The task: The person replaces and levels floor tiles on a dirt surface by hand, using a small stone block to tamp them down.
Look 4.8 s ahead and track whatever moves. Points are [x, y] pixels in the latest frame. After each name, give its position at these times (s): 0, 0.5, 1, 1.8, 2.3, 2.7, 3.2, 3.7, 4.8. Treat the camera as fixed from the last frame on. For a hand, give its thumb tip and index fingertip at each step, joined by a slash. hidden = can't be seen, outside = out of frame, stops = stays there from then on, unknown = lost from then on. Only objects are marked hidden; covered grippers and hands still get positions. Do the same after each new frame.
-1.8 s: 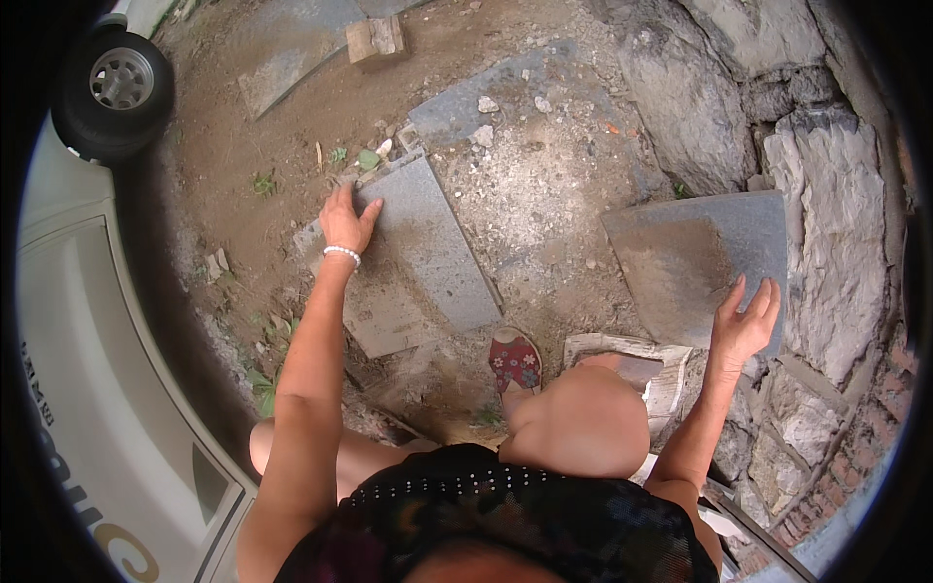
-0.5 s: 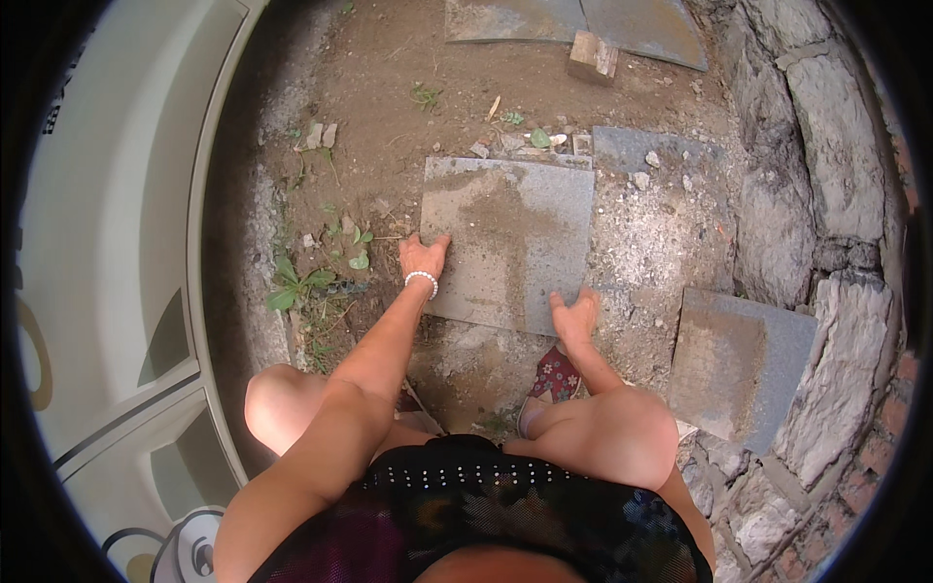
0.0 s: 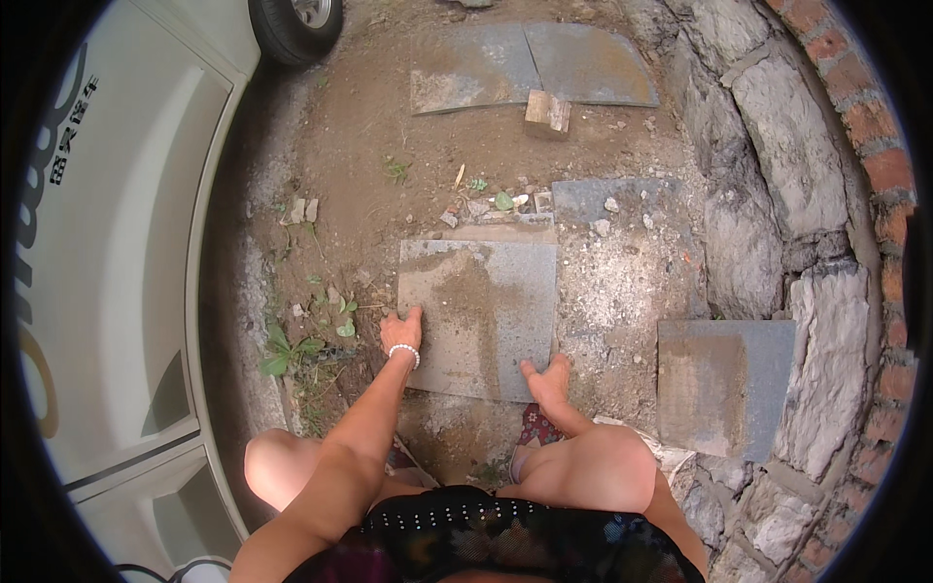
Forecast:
light gray tile with dried mud patch: [477, 319] [565, 299] [716, 409] [693, 409] [707, 390] stops
dusty beige tile with faint grid: [496, 233] [496, 233] [496, 233] [496, 233] [477, 294] [478, 293] [478, 300] [463, 305] [423, 307]
left hand: [418, 307]/[392, 312] [441, 288]/[466, 286] [521, 333]/[517, 338] [420, 329]/[400, 324] [425, 334]/[404, 328] [424, 343]/[404, 334] [424, 344]/[406, 339] [362, 279]/[366, 281] [345, 296]/[354, 296]
right hand: [529, 359]/[549, 357] [564, 314]/[575, 317] [731, 456]/[741, 454] [611, 388]/[625, 378] [536, 351]/[553, 348] [543, 353]/[551, 350] [509, 233]/[521, 211] [500, 258]/[513, 236] [505, 318]/[501, 284]

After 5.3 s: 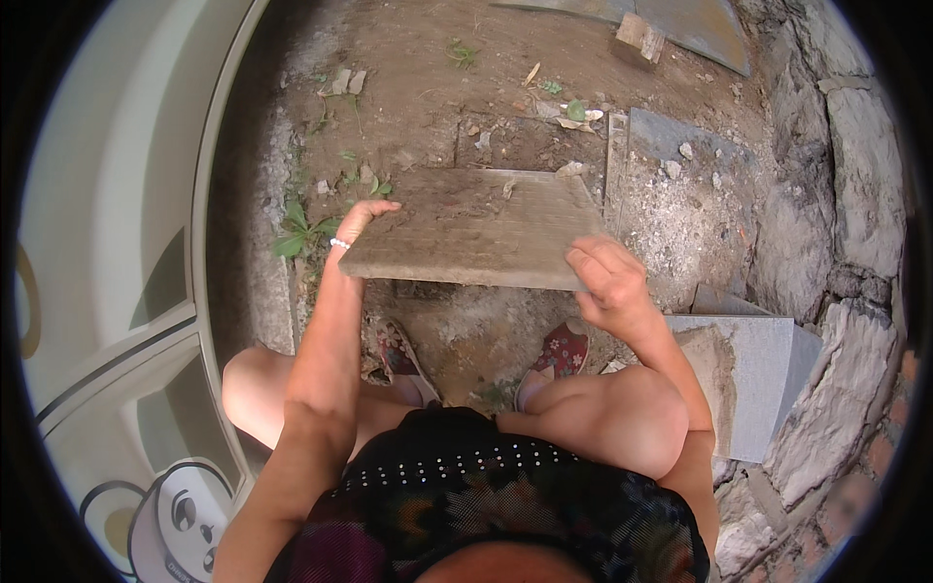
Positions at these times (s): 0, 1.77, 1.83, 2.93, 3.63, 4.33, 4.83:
dusty beige tile with faint grid: [478, 230] [699, 407] [704, 402] [761, 373] stops
gray tile covered in grit: [685, 197] [685, 197] [685, 197] [613, 183] [610, 187] [566, 203] [691, 382]
left hand: [395, 202]/[403, 207] [581, 234]/[581, 226] [578, 224]/[576, 214] [522, 241]/[522, 237] [499, 216]/[498, 216] [478, 104]/[484, 95] [691, 299]/[683, 285]
right hand: [584, 282]/[573, 253] [733, 440]/[743, 444] [727, 403]/[738, 404] [661, 124]/[674, 124] [669, 191]/[692, 199] [677, 246]/[666, 231] [747, 494]/[758, 476]

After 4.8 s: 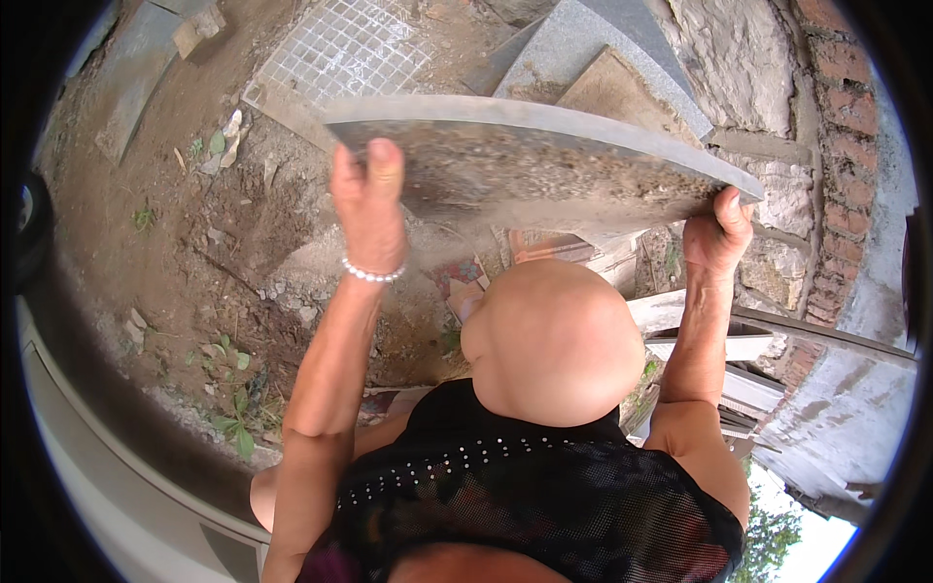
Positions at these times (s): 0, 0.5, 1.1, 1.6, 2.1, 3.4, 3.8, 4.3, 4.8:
gray tile covered in grit: [532, 168] [618, 185] [591, 176] [584, 98] stops
tile with white grid pattern: [344, 61] [344, 61] [344, 61] [344, 80] [345, 77] [309, 100] [470, 143] [614, 199] [594, 180]
left hand: [382, 143]/[383, 134] [589, 162]/[568, 135] [380, 247]/[363, 218] [295, 299]/[241, 278] unknown
right hand: [729, 192]/[721, 157] [730, 206]/[716, 195] [709, 150]/[736, 158] [341, 25]/[323, 19] [314, 46]/[305, 32] outside [786, 182]/[734, 133] [742, 211]/[712, 198] [698, 182]/[699, 204]

